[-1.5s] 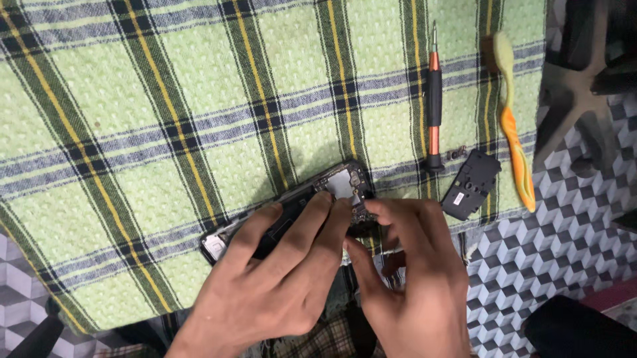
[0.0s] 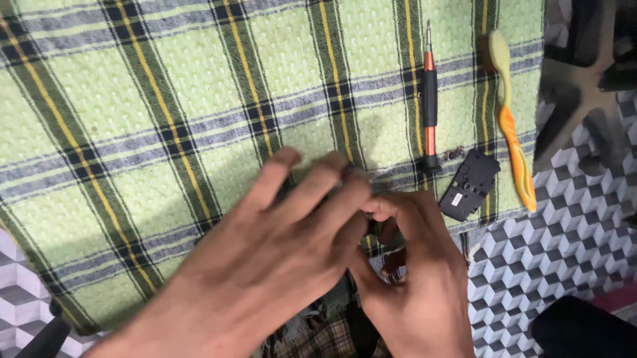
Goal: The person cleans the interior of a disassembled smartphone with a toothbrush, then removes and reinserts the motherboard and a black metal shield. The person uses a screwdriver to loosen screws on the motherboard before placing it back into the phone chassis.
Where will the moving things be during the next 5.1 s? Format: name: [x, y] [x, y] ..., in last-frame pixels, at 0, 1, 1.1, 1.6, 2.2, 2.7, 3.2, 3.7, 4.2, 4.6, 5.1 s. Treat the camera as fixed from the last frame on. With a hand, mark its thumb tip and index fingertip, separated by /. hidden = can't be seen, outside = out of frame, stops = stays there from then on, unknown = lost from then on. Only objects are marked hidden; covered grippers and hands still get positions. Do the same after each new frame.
orange and black screwdriver: [430, 99] [430, 99] [430, 99] [430, 99] [430, 99] [414, 89] [427, 196] [419, 199] [413, 205] [414, 217] [469, 177]
phone motherboard: [337, 195] [337, 195] [337, 195] [337, 195] [337, 195] [337, 195] [337, 195] [337, 195] [341, 191] [350, 198] [380, 269]
left hand: [292, 249]/[322, 214] [294, 257]/[309, 230] [296, 256]/[311, 227] [293, 254]/[312, 227] [323, 267]/[297, 200] [321, 263]/[292, 192] [319, 261]/[291, 188] [321, 257]/[292, 186] [321, 257]/[295, 183] [359, 242]/[333, 140] outside/[359, 203]
right hand: [351, 247]/[369, 204] [354, 231]/[367, 202] [353, 228]/[368, 202] [370, 220]/[374, 186] [385, 205]/[391, 179] [415, 127]/[433, 112] [468, 207]/[461, 190] [459, 215]/[452, 191] [440, 218]/[437, 195] [439, 230]/[439, 207] [491, 198]/[506, 171]

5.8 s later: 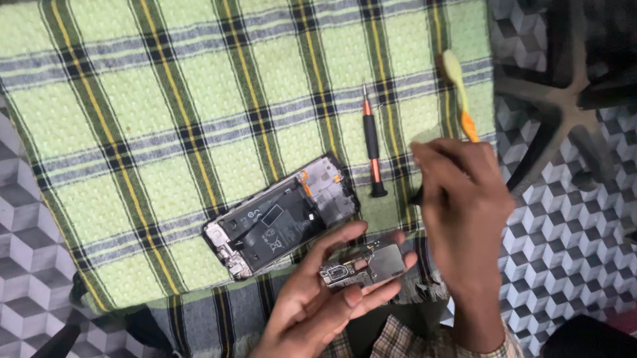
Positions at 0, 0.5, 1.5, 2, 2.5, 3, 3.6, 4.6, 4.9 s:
phone motherboard: [363, 266] [357, 268] [362, 278] [361, 284] [358, 283] [365, 304] [369, 297] [363, 288] [360, 287]
small camera module with flex connector: hidden hidden [411, 288] [414, 295] [394, 289] [407, 301] [407, 299] hidden hidden
left hand: [357, 291]/[362, 229] [349, 280]/[355, 252] [353, 284]/[358, 251] [353, 293]/[358, 256] [352, 293]/[358, 277] [350, 316]/[351, 261] [371, 332]/[367, 270] [352, 313]/[346, 268] [349, 311]/[343, 270]
right hand: [429, 166]/[419, 145] [429, 267]/[427, 257] [421, 293]/[427, 274] [420, 310]/[428, 302] [400, 307]/[400, 289] [416, 301]/[418, 293] [414, 304]/[418, 294] [386, 305]/[387, 300] [381, 304]/[386, 292]

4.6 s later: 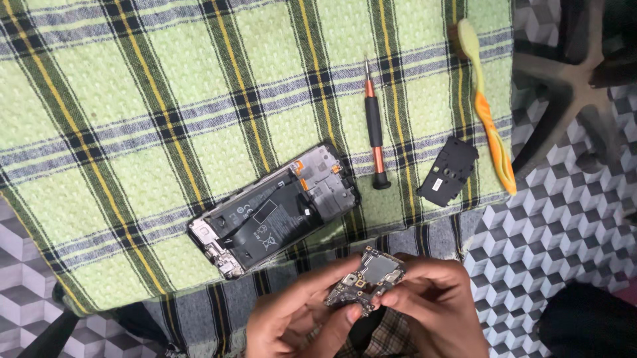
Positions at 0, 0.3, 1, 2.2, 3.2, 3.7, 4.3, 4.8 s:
phone motherboard: [366, 281] [362, 280] [366, 293] [359, 292] [355, 284] stops
left hand: [354, 307]/[348, 260] [350, 304]/[345, 262] [359, 311]/[349, 274] [360, 306]/[356, 276] [353, 307]/[343, 273] stops
right hand: [389, 296]/[390, 291] [384, 295]/[389, 282] [378, 305]/[375, 292] [384, 295]/[390, 275] [381, 298]/[384, 265] [374, 296]/[372, 280] [370, 299]/[376, 283] [380, 287]/[378, 279]

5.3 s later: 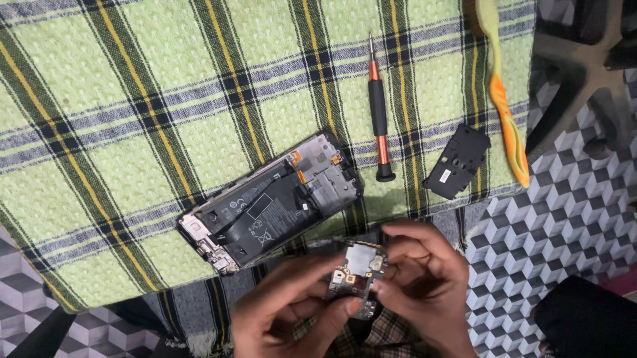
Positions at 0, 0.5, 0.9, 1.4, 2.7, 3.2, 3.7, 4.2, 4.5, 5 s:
phone motherboard: [357, 273] [360, 273] [360, 273] [361, 266] [372, 267] [378, 272] [375, 268] [369, 270] [369, 268] [378, 261]
left hand: [351, 301]/[337, 252] [354, 302]/[347, 260] [352, 297]/[340, 254] [353, 295]/[351, 268] [357, 291]/[346, 253] [355, 287]/[353, 254] [367, 296]/[354, 252] [367, 298]/[352, 250] [366, 297]/[354, 249] [373, 294]/[355, 254]
right hand: [374, 282]/[388, 228] [378, 280]/[398, 227] [377, 277]/[385, 258] [377, 274]/[378, 261] [379, 282]/[413, 216] [385, 290]/[396, 205] [386, 284]/[394, 225] [383, 289]/[393, 221] [378, 283]/[391, 216] [392, 272]/[416, 211]

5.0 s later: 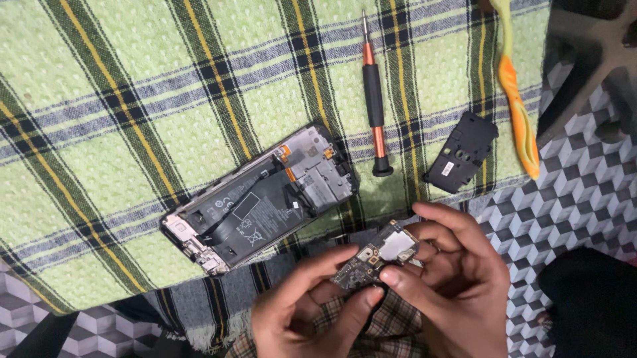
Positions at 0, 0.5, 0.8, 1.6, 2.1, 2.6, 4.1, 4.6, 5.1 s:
phone motherboard: [376, 259] [377, 264] [377, 264] [379, 278] [375, 272] [358, 273] [359, 267] [371, 281] [370, 270]
left hand: [371, 293]/[351, 252] [375, 293]/[355, 256] [370, 289]/[354, 256] [367, 303]/[356, 270] [369, 295]/[353, 257] [349, 276]/[335, 264] [341, 287]/[333, 270] [366, 312]/[351, 318] [391, 322]/[374, 302]
right hand: [391, 271]/[417, 206] [392, 275]/[417, 225] [389, 277]/[412, 227] [393, 285]/[413, 245] [395, 280]/[417, 242] [374, 287]/[388, 238] [379, 272]/[388, 220] [398, 298]/[403, 259] [394, 296]/[384, 263]

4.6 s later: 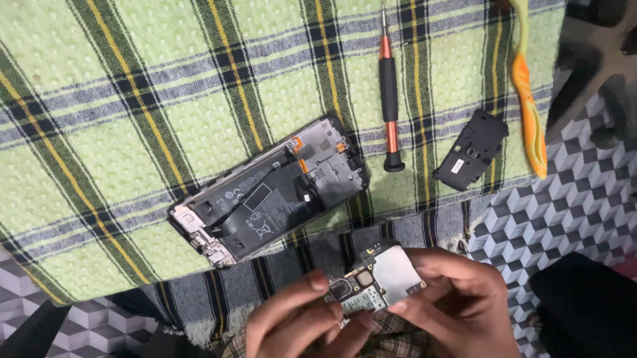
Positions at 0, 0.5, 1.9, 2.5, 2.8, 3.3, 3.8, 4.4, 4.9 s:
phone motherboard: [376, 282] [377, 272] [325, 174] [322, 167] [327, 168] stops
left hand: [371, 314]/[356, 319] [396, 324]/[381, 303] [250, 214]/[240, 186] [282, 227]/[268, 199] [297, 226]/[301, 208] [321, 248]/[293, 209] [330, 244]/[298, 205] [328, 241]/[304, 205] [310, 223]/[301, 199]
right hand: [402, 300]/[407, 261] [399, 298]/[390, 265] [358, 185]/[354, 178] [372, 202]/[367, 189] [373, 201]/[371, 191] [370, 198]/[370, 188] [356, 205]/[344, 199] [341, 202]/[320, 196] [337, 201]/[316, 188]

